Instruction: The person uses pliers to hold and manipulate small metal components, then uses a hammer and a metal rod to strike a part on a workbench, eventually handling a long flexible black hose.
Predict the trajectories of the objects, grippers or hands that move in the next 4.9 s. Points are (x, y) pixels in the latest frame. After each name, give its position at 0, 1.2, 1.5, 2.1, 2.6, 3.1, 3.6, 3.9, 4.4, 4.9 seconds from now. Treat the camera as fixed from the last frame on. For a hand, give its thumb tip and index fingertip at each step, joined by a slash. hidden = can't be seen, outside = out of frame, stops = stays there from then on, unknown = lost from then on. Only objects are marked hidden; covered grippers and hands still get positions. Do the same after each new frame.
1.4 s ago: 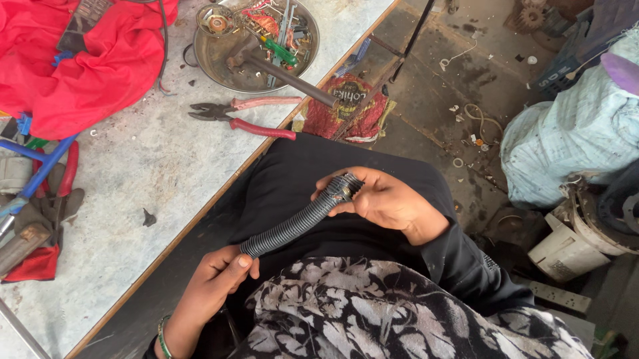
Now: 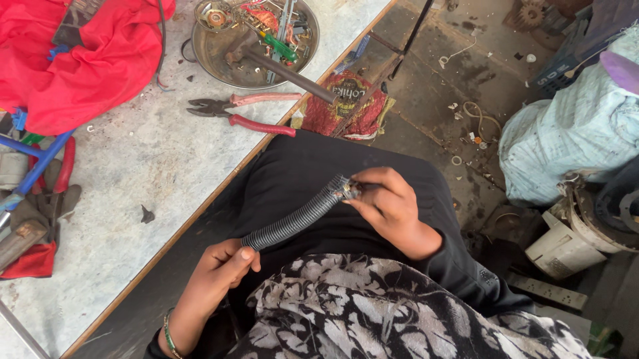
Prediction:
black lamp with ribbed flexible hose over a metal rod neck: (292, 223) (347, 306) (342, 307) (348, 289) (344, 258) (343, 254) (336, 225) (325, 185) (354, 189) (349, 190)
left hand: (247, 248)/(254, 269) (290, 337)/(264, 325) (287, 332)/(269, 322) (295, 291)/(289, 292) (297, 263)/(295, 277) (298, 271)/(301, 261) (344, 241)/(347, 213) (336, 202)/(328, 171) (365, 211)/(367, 149) (357, 209)/(354, 152)
right hand: (345, 202)/(360, 198) (395, 311)/(389, 283) (398, 324)/(398, 294) (445, 297)/(405, 279) (434, 234)/(417, 242) (442, 217)/(430, 225) (399, 200)/(396, 195) (378, 194)/(406, 151) (399, 186)/(417, 151) (390, 182)/(403, 151)

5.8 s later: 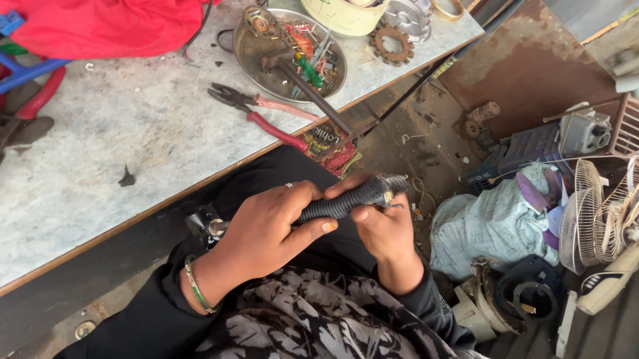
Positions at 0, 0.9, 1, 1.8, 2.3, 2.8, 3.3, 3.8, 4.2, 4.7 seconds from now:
black lamp with ribbed flexible hose over a metal rod neck: (324, 208) (276, 217) (273, 217) (225, 197) (195, 157) (188, 133) (184, 143) (186, 144) (177, 142) (176, 141)
claw hammer: (308, 92) (308, 92) (308, 92) (308, 92) (321, 88) (317, 90) (277, 125) (278, 118) (322, 39) (295, 54)
left hand: (329, 227)/(308, 208) (280, 236)/(273, 202) (281, 238)/(273, 195) (232, 204)/(233, 193) (195, 181)/(186, 141) (192, 163)/(186, 140) (188, 164)/(183, 140) (186, 169)/(180, 146) (181, 166)/(175, 144) (180, 166)/(175, 145)
right hand: (351, 216)/(344, 189) (376, 192)/(372, 166) (368, 196)/(369, 170) (315, 239)/(321, 183) (337, 134)/(342, 109) (337, 118)/(331, 90) (286, 168)/(281, 133) (278, 149)/(274, 111) (298, 132)/(303, 92) (277, 127)/(267, 85)

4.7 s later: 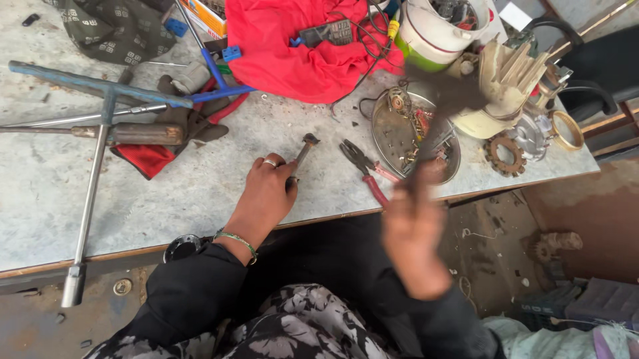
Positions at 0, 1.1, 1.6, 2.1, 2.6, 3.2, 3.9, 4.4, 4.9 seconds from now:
black lamp with ribbed flexible hose over a metal rod neck: (298, 162) (298, 163) (298, 165) (298, 168) (303, 182) (312, 180) (309, 175) (313, 172) (318, 170)
claw hammer: (433, 138) (345, 170) (345, 170) (339, 161) (338, 149) (356, 195) (404, 175) (379, 182) (380, 226)
left hand: (291, 182)/(295, 164) (289, 167)/(280, 138) (289, 171)/(285, 156) (292, 176)/(286, 150) (297, 182)/(286, 153) (310, 187)/(302, 180) (306, 184)/(300, 176) (309, 184)/(302, 174) (307, 187)/(314, 163)
right hand: (395, 189)/(409, 158) (351, 203)/(356, 167) (353, 200)/(357, 164) (349, 199)/(349, 163) (350, 191)/(352, 154) (363, 232)/(371, 200) (399, 227)/(417, 196) (381, 219)/(398, 186) (379, 260)/(398, 234)

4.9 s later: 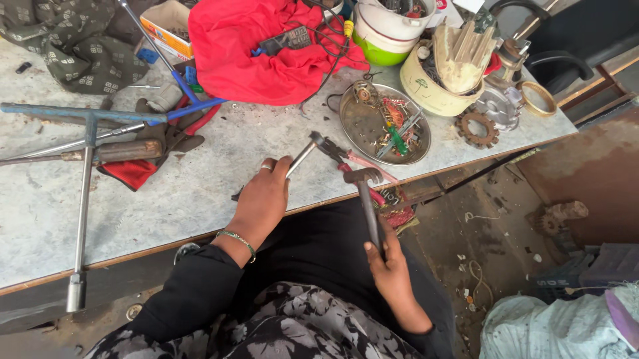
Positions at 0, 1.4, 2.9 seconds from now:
black lamp with ribbed flexible hose over a metal rod neck: (293, 166) (251, 154) (250, 171)
claw hammer: (370, 214) (323, 246) (332, 177)
left hand: (284, 182)/(287, 160) (265, 158)/(268, 134) (257, 173)/(264, 162)
right hand: (366, 244)/(382, 217) (334, 278)/(333, 242) (338, 215)/(343, 184)

